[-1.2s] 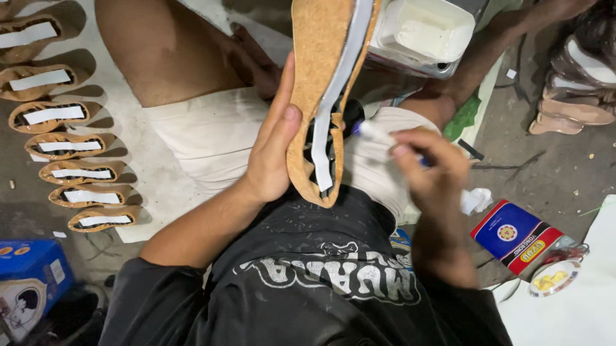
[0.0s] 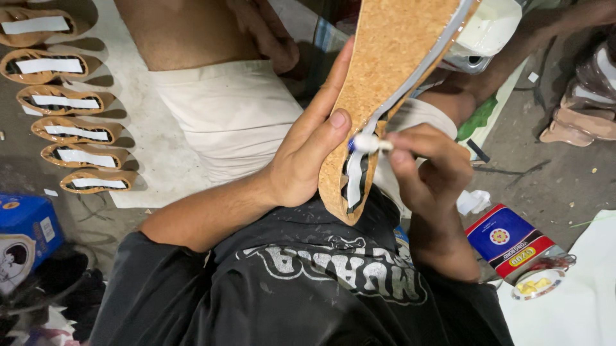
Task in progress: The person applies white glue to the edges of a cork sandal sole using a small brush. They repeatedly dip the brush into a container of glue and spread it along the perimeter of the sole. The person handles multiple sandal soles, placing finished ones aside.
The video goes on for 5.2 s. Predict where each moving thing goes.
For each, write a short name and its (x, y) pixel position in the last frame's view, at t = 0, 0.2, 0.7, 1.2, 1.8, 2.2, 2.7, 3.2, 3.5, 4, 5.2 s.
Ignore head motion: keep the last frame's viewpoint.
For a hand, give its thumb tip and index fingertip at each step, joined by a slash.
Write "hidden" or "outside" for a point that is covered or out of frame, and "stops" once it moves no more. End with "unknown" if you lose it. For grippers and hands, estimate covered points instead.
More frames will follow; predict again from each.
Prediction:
cork wedge sandal sole with white strip: (390, 86) (377, 88) (340, 67) (336, 28) (373, 59) (368, 55) (367, 62) (368, 65) (364, 64) (437, 132) (404, 157)
blue and white toothbrush glue brush: (390, 146) (375, 175) (392, 179) (506, 19) (376, 147) (371, 143) (375, 154) (378, 157) (378, 169) outside (464, 99)
left hand: (343, 116)/(347, 54) (334, 111)/(339, 49) (297, 70)/(335, 54) (266, 52)/(332, 62) (306, 76)/(357, 69) (309, 69)/(358, 74) (304, 67)/(362, 61) (306, 69)/(364, 72) (298, 66)/(360, 71) (346, 65)/(389, 129) (340, 60)/(439, 32)
right hand: (391, 152)/(394, 145) (385, 169)/(388, 161) (398, 175)/(393, 166) (498, 32)/(498, 20) (379, 152)/(382, 140) (373, 144)/(376, 135) (378, 148)/(382, 143) (385, 153)/(386, 145) (396, 171)/(395, 162) (513, 149)/(575, 89) (466, 102)/(484, 98)

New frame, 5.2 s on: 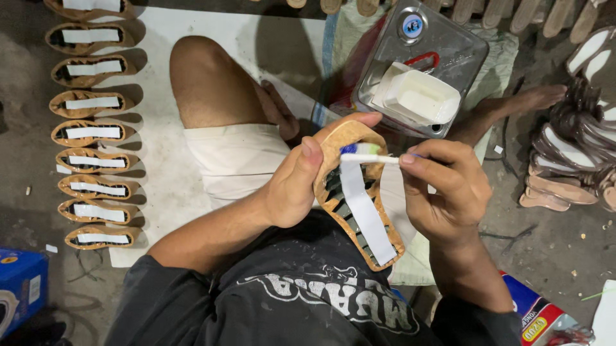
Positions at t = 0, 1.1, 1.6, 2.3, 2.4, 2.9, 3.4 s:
cork wedge sandal sole with white strip: (358, 197) (351, 193) (349, 194) (342, 191) (337, 177) (344, 99) (268, 9)
blue and white toothbrush glue brush: (397, 160) (410, 153) (386, 158) (423, 198) (518, 158) (480, 203) (367, 165)
left hand: (308, 139)/(372, 121) (305, 140)/(368, 119) (306, 131)/(365, 117) (284, 124)/(352, 108) (258, 102)/(337, 87) (234, 65)/(302, 38) (324, 133)/(297, 68)
right hand: (400, 161)/(407, 158) (422, 157)/(426, 149) (389, 160)/(395, 152) (431, 193)/(422, 169) (482, 203)/(452, 163) (386, 184)/(415, 129) (305, 127)/(323, 83)

